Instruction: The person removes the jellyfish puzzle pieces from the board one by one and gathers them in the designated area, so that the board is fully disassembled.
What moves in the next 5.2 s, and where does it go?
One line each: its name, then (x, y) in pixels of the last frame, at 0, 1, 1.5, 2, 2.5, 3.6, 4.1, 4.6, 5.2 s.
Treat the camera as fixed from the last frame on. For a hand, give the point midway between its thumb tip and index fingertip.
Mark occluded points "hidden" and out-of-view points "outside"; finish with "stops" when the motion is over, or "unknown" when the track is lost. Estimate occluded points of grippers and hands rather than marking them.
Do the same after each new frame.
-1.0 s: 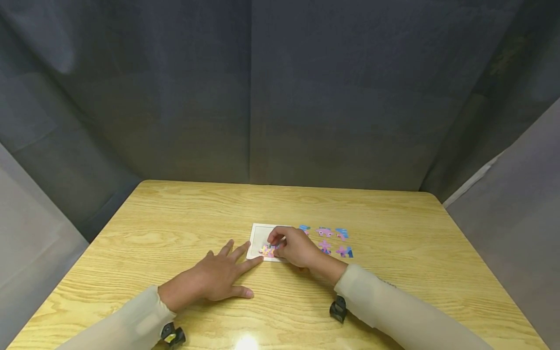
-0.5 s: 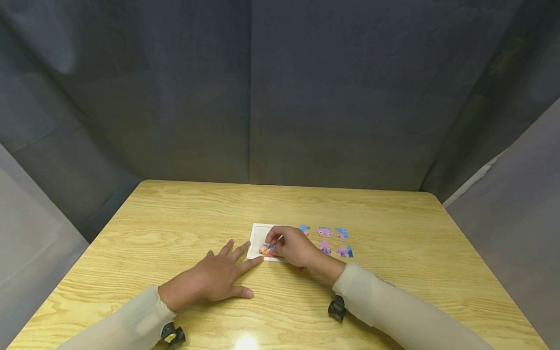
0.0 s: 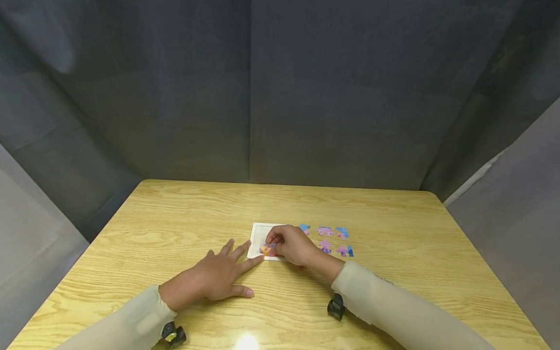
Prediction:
pink and yellow puzzle piece: (269, 250) (281, 251) (295, 254) (308, 259) (323, 264) stops
right hand: (279, 246) (292, 245) (304, 247) (317, 251) (331, 255) (333, 254) (321, 252) (305, 246) (291, 242)

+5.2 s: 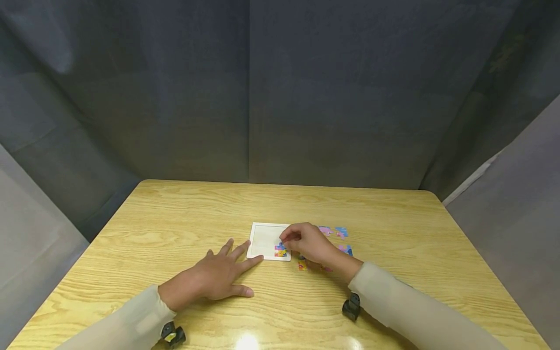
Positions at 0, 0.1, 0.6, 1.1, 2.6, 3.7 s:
blue, yellow and pink corner puzzle piece: (281, 251) (281, 251) (281, 250) (280, 249) (327, 256) (351, 268)
right hand: (291, 241) (290, 241) (288, 239) (285, 242) (332, 246) (356, 258)

